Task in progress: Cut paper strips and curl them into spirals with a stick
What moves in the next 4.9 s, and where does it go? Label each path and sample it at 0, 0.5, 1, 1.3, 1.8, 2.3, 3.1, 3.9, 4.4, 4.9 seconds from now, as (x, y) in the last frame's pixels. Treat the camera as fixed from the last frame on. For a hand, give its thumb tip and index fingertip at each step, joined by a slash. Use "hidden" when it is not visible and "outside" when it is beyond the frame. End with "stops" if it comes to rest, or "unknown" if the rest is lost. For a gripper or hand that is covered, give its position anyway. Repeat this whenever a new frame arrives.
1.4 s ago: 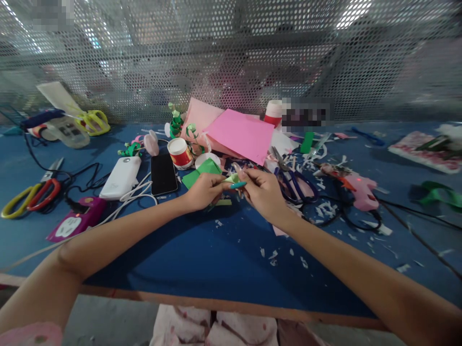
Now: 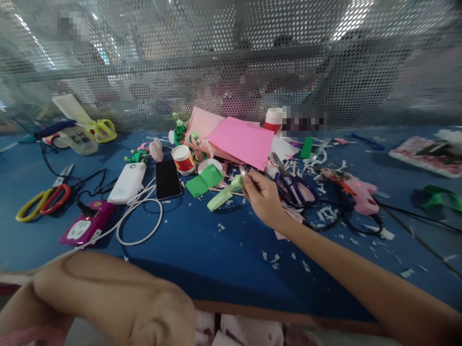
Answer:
light green paper strip: (225, 193) (225, 190) (232, 184) (230, 185) (233, 184) (235, 182) (235, 181) (217, 219) (222, 213) (228, 216)
right hand: (242, 175)/(248, 193) (244, 173)/(248, 189) (236, 180)/(241, 195) (236, 178)/(242, 195) (236, 176)/(244, 193) (239, 180)/(243, 192) (239, 182)/(240, 192) (238, 182)/(239, 196) (237, 181)/(244, 195) (239, 181)/(243, 196)

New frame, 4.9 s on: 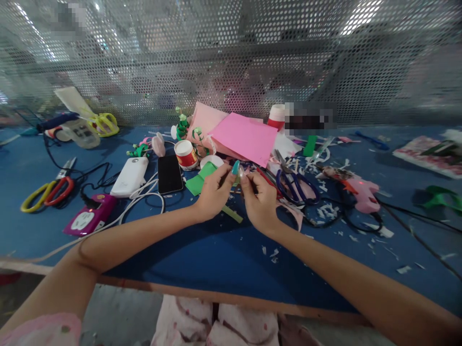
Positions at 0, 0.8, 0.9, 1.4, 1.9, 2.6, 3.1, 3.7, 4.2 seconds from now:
light green paper strip: (230, 210) (229, 211) (231, 209) (227, 207) (227, 211) (215, 209) (213, 217) (220, 208) (218, 216)
left hand: (235, 172)/(234, 180) (237, 176)/(236, 182) (238, 176)/(237, 182) (239, 176)/(236, 178) (241, 182)/(240, 181) (240, 183)/(230, 185) (244, 182)/(230, 188) (242, 179)/(233, 187) (239, 174)/(234, 196)

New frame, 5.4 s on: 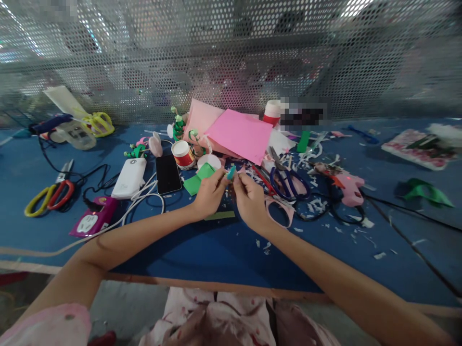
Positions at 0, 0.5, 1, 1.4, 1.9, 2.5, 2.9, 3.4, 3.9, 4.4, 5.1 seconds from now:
light green paper strip: (217, 215) (218, 219) (215, 219) (216, 220) (216, 220) (215, 220) (215, 220) (218, 222) (217, 222) (224, 204) (224, 214)

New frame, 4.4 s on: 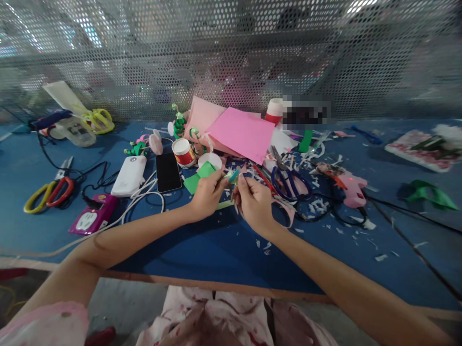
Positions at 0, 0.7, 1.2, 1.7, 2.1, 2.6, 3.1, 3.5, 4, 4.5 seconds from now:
light green paper strip: (224, 204) (224, 213) (227, 211) (232, 180) (230, 180) (224, 210) (225, 214) stops
left hand: (229, 177)/(224, 187) (231, 173)/(227, 184) (233, 182)/(232, 181) (235, 180)/(227, 191) (238, 177)/(230, 188) (238, 174)/(230, 183) (243, 175)/(231, 182) (239, 177)/(228, 189) (240, 179)/(229, 190) (241, 178)/(229, 183)

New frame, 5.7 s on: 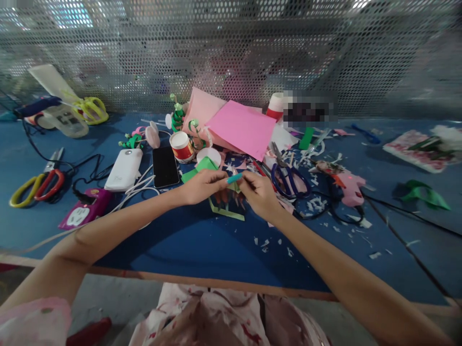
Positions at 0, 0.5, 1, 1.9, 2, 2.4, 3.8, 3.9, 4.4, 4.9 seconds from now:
light green paper strip: (221, 211) (216, 215) (207, 222) (200, 211) (201, 209) (200, 209) (204, 217) (205, 216) (219, 211) (223, 214)
left hand: (237, 183)/(230, 190) (237, 189)/(227, 195) (230, 196)/(226, 197) (231, 199)/(227, 194) (230, 198)/(229, 193) (229, 200)/(224, 195) (239, 197)/(233, 194) (240, 191)/(230, 190) (233, 182)/(224, 190) (228, 183)/(226, 188)
right hand: (234, 179)/(240, 191) (235, 180)/(237, 191) (232, 184)/(238, 199) (227, 187)/(232, 198) (229, 185)/(233, 195) (225, 189)/(234, 200) (234, 181)/(239, 195) (238, 178)/(238, 194) (229, 183)/(235, 194) (231, 179)/(238, 190)

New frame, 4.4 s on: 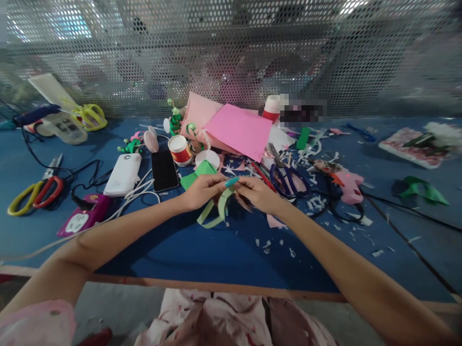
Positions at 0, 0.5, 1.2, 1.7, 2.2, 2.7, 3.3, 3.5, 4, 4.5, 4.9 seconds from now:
light green paper strip: (219, 213) (223, 216) (218, 215) (215, 214) (222, 220) (229, 221) (236, 221) (236, 220) (238, 214) (238, 214) (242, 214)
left hand: (232, 183)/(223, 192) (227, 184)/(225, 189) (228, 187)/(220, 198) (225, 182)/(220, 194) (232, 193)/(220, 200) (229, 184)/(217, 191) (230, 185)/(225, 182) (228, 185)/(223, 185) (228, 184)/(220, 183) (229, 185)/(218, 186) (229, 192)/(220, 187)
right hand: (228, 184)/(235, 196) (230, 181)/(237, 191) (230, 182)/(237, 191) (233, 173)/(233, 186) (226, 186)/(234, 193) (224, 192)/(227, 192) (225, 193)/(231, 205) stops

